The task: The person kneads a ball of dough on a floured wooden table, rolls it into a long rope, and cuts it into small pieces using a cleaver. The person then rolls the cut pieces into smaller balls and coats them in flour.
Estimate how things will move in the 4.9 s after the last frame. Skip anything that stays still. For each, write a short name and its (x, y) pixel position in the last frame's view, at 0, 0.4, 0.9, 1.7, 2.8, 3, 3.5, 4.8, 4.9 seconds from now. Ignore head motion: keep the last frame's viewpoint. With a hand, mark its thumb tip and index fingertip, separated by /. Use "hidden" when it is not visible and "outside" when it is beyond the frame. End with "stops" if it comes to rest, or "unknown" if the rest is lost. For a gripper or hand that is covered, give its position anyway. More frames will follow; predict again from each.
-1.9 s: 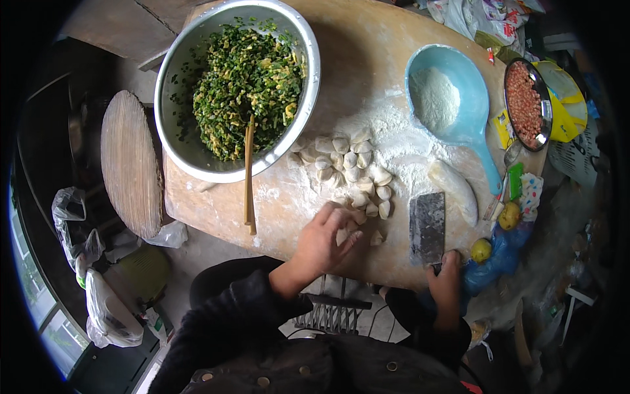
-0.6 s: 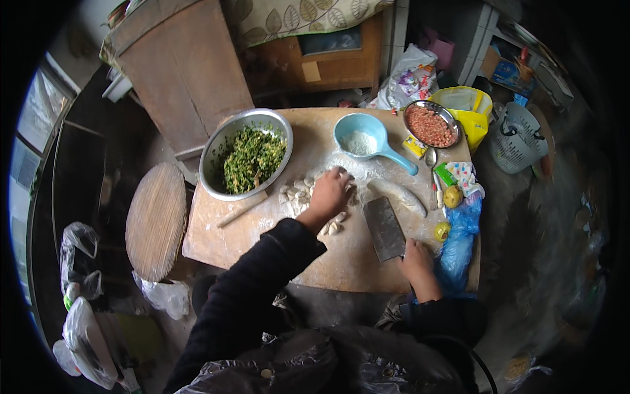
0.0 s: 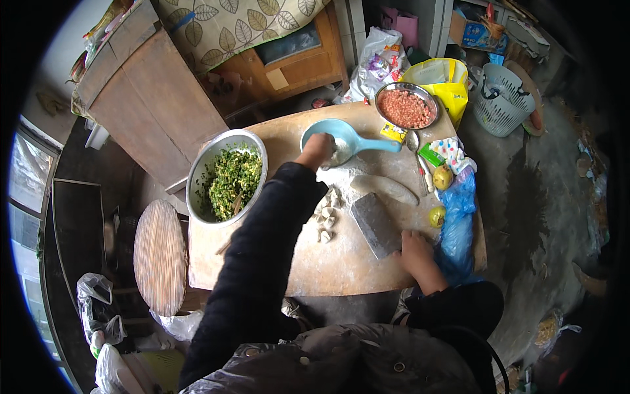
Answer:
pile of small dough pieces: (326, 209) (326, 209) (326, 209) (294, 212) (291, 208) (291, 207) (298, 203) (307, 195) (308, 196)
left hand: (330, 147)/(329, 145) (324, 188)/(327, 185) (330, 226)/(329, 208) (350, 227)/(352, 199) (331, 240)/(329, 210) (348, 235)/(354, 205) (320, 246)/(318, 215) (309, 249)/(315, 220) (311, 261)/(323, 234)

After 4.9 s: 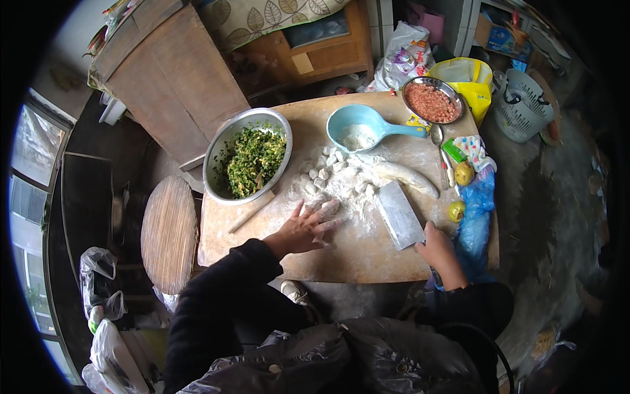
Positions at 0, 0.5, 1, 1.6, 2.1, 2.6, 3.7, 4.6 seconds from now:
metal cleaver: (401, 215) (404, 215) (415, 225) (414, 198) (408, 194) stops
long dough rope: (408, 175) (408, 175) (408, 177) (356, 239) (353, 220) (343, 228) (339, 219) (345, 223)
short dough chunk: hidden hidden hidden hidden hidden hidden (425, 225) (436, 207)
left hand: (326, 247)/(341, 219) (377, 186)/(378, 169) (399, 182)/(400, 168) (360, 277)/(359, 242) (362, 214)/(345, 189) (348, 248)/(348, 223) (360, 220)/(350, 212) (356, 205)/(342, 187)
right hand: (416, 244)/(426, 231) (422, 244)/(429, 232) (434, 251)/(441, 240) (430, 225)/(438, 212) (417, 214)/(425, 196) (358, 229)/(355, 219) (413, 220)/(412, 209) (367, 227)/(371, 207)

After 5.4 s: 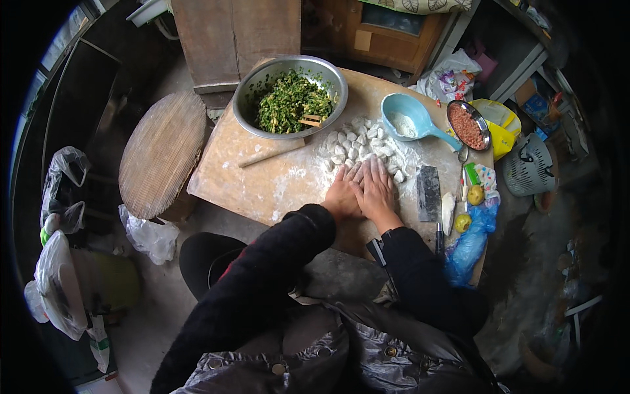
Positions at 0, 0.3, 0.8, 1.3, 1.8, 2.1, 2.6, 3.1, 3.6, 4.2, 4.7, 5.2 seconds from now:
long dough rope: (358, 200) (351, 227) (357, 201) (350, 228) (350, 205) (345, 220) (350, 194) (350, 211) (349, 216) (348, 198) (351, 181) (351, 207)
left hand: (370, 204)/(371, 170) (350, 257)/(350, 221) (349, 183)/(343, 158) (334, 243)/(329, 212) (338, 184)/(334, 159) (352, 247)/(362, 222) (376, 202)/(379, 174) (352, 226)/(346, 194) (339, 234)/(340, 205) (376, 224)/(379, 194) (406, 198)/(394, 166) (402, 247)/(402, 210)
right hand: (350, 183)/(367, 160) (353, 257)/(364, 224) (371, 187)/(385, 162) (366, 262)/(374, 229) (369, 207)/(379, 181) (357, 259)/(373, 222) (355, 189)/(370, 165) (365, 235)/(376, 207) unknown

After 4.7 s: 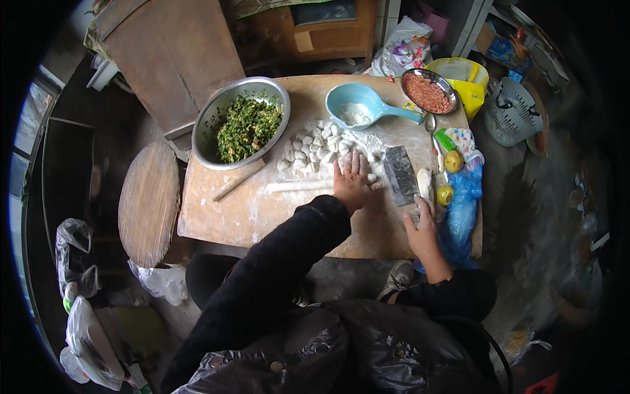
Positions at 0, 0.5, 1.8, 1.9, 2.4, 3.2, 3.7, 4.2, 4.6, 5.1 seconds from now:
metal cleaver: (401, 176) (402, 176) (399, 177) (399, 178) (383, 194) (372, 204) (367, 196) (362, 202) (358, 188) (352, 199)
long dough rope: (321, 184) (326, 210) (318, 187) (319, 190) (324, 197) (322, 206) (321, 204) (315, 202) (312, 205) (310, 206)
left hand: (381, 186)/(361, 157) (390, 236)/(379, 199) (353, 203)/(351, 174) (345, 192)/(346, 167) (344, 198)/(347, 188) (353, 208)/(356, 194) (348, 199)/(349, 189) (345, 197)/(343, 191) (334, 203)/(334, 197) (331, 206)/(333, 194)
right hand: (404, 216)/(415, 197) (401, 221)/(416, 198) (414, 224)/(425, 213) (414, 221)/(424, 211) (391, 235)/(400, 221) (386, 246)/(397, 241) (381, 234)/(390, 233) (377, 236)/(386, 232) (374, 231)/(383, 228) (368, 236)/(378, 232)

